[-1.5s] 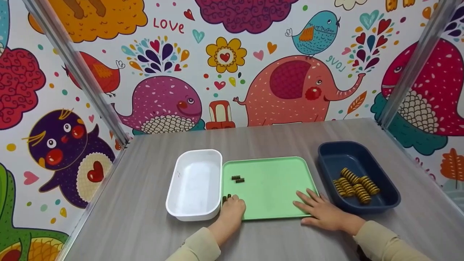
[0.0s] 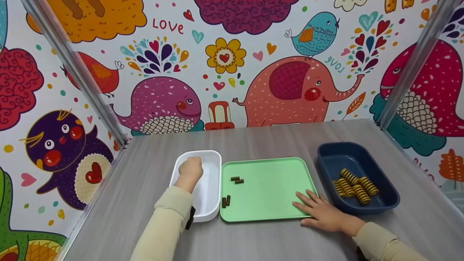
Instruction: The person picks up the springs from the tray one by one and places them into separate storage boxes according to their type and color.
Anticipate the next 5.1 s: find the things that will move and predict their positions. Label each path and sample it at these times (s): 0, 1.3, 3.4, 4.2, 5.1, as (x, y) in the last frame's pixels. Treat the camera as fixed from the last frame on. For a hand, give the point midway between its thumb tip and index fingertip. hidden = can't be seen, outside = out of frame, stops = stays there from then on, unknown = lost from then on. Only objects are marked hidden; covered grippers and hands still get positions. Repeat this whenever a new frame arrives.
left hand: (198, 170) (192, 190) (235, 204) (237, 207) (240, 209)

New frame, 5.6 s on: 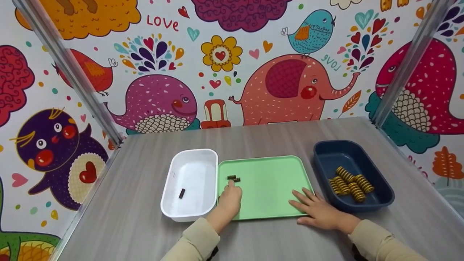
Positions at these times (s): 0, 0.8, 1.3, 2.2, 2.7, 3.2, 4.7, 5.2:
left hand: (235, 201) (210, 177) (197, 178) (194, 195) (195, 185) (215, 173) (229, 206) (228, 205)

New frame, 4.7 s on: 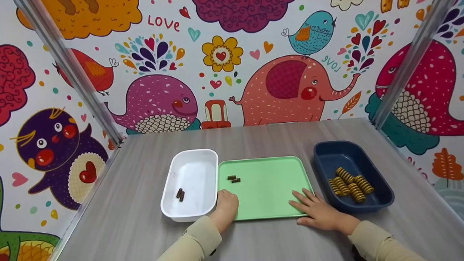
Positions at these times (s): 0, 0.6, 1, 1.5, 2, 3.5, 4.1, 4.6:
left hand: (229, 206) (228, 206) (229, 204) (231, 202) (235, 191) (204, 183) (197, 195) (194, 203)

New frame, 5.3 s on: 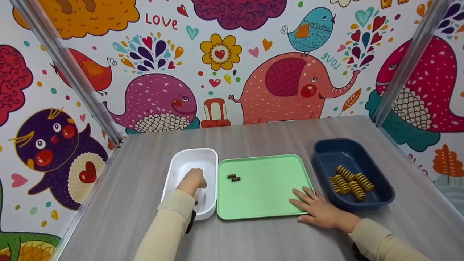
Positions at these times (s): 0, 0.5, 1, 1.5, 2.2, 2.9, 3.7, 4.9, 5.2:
small brown spring: (236, 179) (236, 179) (236, 179) (236, 179) (240, 187) (239, 177) (215, 166) hidden hidden
left hand: (201, 186) (219, 170) (237, 178) (235, 185) (236, 189) (235, 181) (211, 171) (188, 191) (187, 196)

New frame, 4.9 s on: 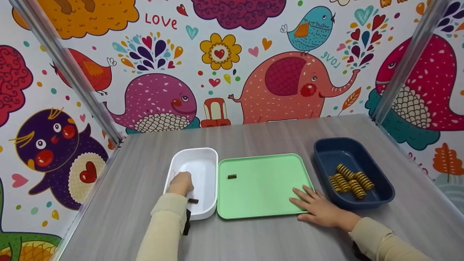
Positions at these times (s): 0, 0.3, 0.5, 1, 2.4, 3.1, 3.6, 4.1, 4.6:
small brown spring: (232, 176) (232, 176) (232, 176) (232, 176) (232, 176) hidden hidden (237, 188) (237, 190)
left hand: (189, 190) (187, 196) (187, 197) (187, 198) (232, 175) (236, 183) (234, 187) (235, 190) (235, 194)

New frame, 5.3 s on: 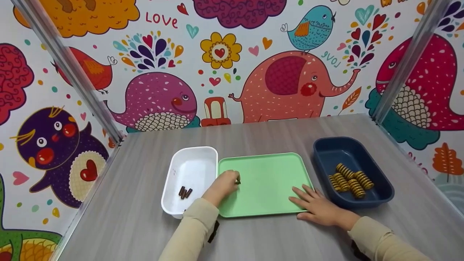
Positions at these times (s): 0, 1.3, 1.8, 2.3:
left hand: (237, 186) (202, 179) (201, 192) unknown

